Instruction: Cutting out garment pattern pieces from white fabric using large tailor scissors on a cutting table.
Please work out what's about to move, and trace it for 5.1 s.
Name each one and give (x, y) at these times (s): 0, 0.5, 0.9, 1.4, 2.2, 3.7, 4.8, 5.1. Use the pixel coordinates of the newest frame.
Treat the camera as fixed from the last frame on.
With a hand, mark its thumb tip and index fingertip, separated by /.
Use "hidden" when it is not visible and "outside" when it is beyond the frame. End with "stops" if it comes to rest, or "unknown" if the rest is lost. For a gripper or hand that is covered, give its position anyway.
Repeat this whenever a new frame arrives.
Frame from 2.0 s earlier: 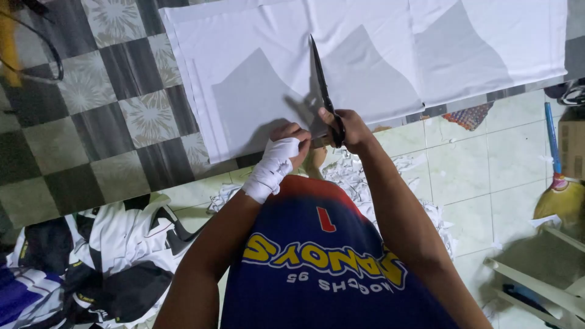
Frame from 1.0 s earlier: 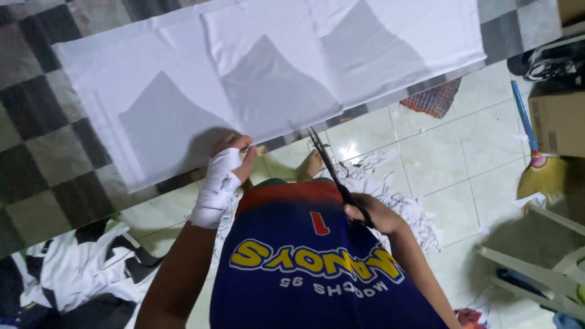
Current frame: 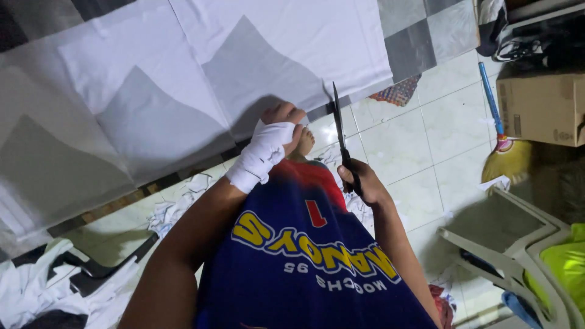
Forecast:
large black tailor scissors: (344, 148) (345, 142) (345, 141) (348, 141) (350, 131) (353, 116) stops
left hand: (299, 127)/(302, 119) (311, 116)/(313, 110) (315, 114)/(314, 110) (317, 112)/(314, 110) (324, 106)/(323, 106) (308, 95)/(307, 89) (311, 101)/(308, 101) (313, 106)/(305, 102)
right hand: (336, 165)/(340, 178) (337, 162)/(344, 172) (337, 162)/(346, 172) (340, 162)/(352, 171) (348, 151)/(359, 163) (356, 135)/(366, 144) (359, 139)/(372, 146) (359, 141)/(372, 147)

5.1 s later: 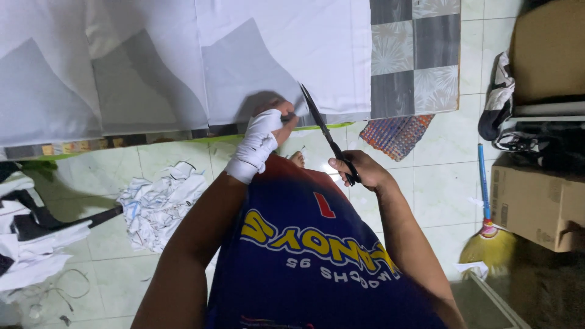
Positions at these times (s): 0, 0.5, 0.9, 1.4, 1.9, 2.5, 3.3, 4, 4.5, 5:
large black tailor scissors: (330, 140) (332, 141) (331, 140) (331, 141) (335, 143) (339, 162) (328, 159) (325, 152) (323, 144) (324, 140)
grey fabric pattern piece: (247, 76) (250, 79) (252, 78) (258, 82) (254, 81) stops
left hand: (298, 118)/(292, 113) (250, 113)/(249, 114) (248, 112)/(246, 117) (251, 113)/(249, 116) (247, 117)/(245, 121) (299, 128)/(301, 122) (301, 124)/(302, 124) stops
right hand: (327, 160)/(340, 172) (327, 164)/(339, 176) (325, 163)/(336, 174) (325, 164)/(336, 176) (329, 164)/(340, 175) (336, 185)/(346, 196) (321, 181)/(331, 193) (318, 176)/(332, 187) (317, 165)/(330, 180) (317, 161)/(331, 175)

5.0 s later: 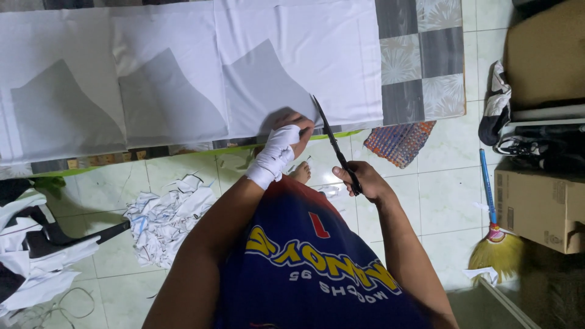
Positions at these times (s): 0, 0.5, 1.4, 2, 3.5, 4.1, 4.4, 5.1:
large black tailor scissors: (335, 147) (335, 147) (333, 136) (337, 130) (319, 113) (311, 113) (307, 116) (298, 111)
left hand: (311, 132)/(313, 129) (311, 133)/(313, 130) (312, 132)/(313, 131) (312, 135)/(311, 134) (315, 132)/(309, 136) (285, 134)/(287, 130) (281, 137)/(278, 136) (284, 141)/(282, 140)
right hand: (330, 168)/(344, 181) (329, 170)/(344, 180) (329, 157)/(345, 168) (338, 154)/(354, 158) (318, 137)/(339, 145) (307, 134)/(325, 148) (303, 136)/(319, 152) (288, 130)/(300, 145)

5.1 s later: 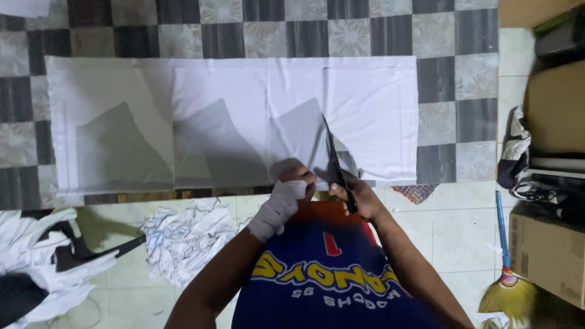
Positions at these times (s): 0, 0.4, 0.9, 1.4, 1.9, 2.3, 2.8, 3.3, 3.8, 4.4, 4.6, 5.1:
large black tailor scissors: (336, 164) (334, 159) (333, 153) (332, 151) (331, 146) (331, 142) (338, 130) (374, 105) (361, 81) (350, 72) stops
left hand: (315, 184)/(313, 183) (312, 185)/(313, 184) (312, 184)/(311, 186) (313, 181)/(304, 187) (315, 183)/(310, 187) (321, 182)/(308, 183) (321, 177)/(313, 181) (340, 169)/(330, 146) (335, 173)/(315, 147) stops
right hand: (327, 183)/(335, 195) (324, 176)/(331, 188) (322, 175)/(331, 187) (321, 169)/(332, 184) (324, 161)/(333, 177) (323, 156)/(332, 173) (337, 146)/(347, 162) (392, 117)/(406, 114) (385, 88)/(397, 76) (376, 72)/(383, 57) stops

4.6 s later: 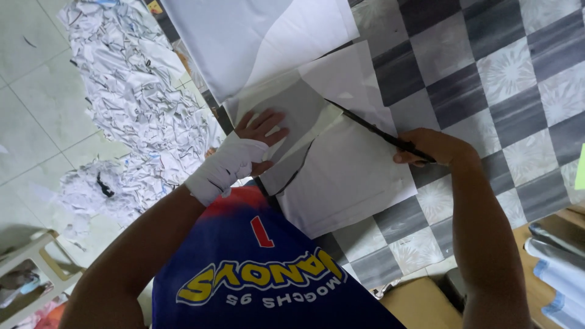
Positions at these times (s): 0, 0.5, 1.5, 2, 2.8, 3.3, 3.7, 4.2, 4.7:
large black tailor scissors: (380, 133) (379, 134) (365, 135) (364, 130) (358, 124) (356, 121) (355, 121) (353, 125) (337, 126)
right hand: (388, 160)/(408, 161) (388, 163)/(406, 163) (367, 158)/(391, 164) (367, 155)/(392, 158) (359, 149)/(386, 154) (357, 148)/(382, 151) (358, 147)/(380, 151) (352, 142)/(376, 150) (337, 151)/(354, 160)

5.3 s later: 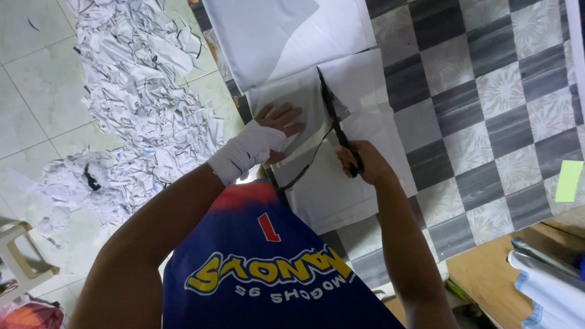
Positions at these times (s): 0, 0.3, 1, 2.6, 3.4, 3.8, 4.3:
large black tailor scissors: (336, 124) (337, 125) (346, 136) (267, 275) (300, 261) (306, 252) (266, 221)
grey fabric pattern piece: (294, 122) (294, 122) (294, 122) (396, 96) (431, 105) (440, 109) (440, 109)
white fabric offcut: (366, 137) (366, 137) (366, 137) (363, 251) (355, 244) (350, 243) (296, 237)
white fabric panel with grey print: (288, 33) (288, 33) (288, 33) (288, 33) (288, 33) (288, 33) (320, 43)
left hand: (282, 156)/(304, 126) (282, 155)/(305, 125) (284, 158)/(303, 128) (406, 111)/(411, 100) (421, 127)/(447, 114) (319, 87)/(342, 75) (286, 77)/(317, 64)
right hand: (330, 145)/(345, 159) (330, 147)/(343, 160) (338, 161)/(354, 175) (250, 264)/(235, 283) (282, 248)/(266, 265) (289, 242)/(269, 258) (241, 214)/(226, 220)

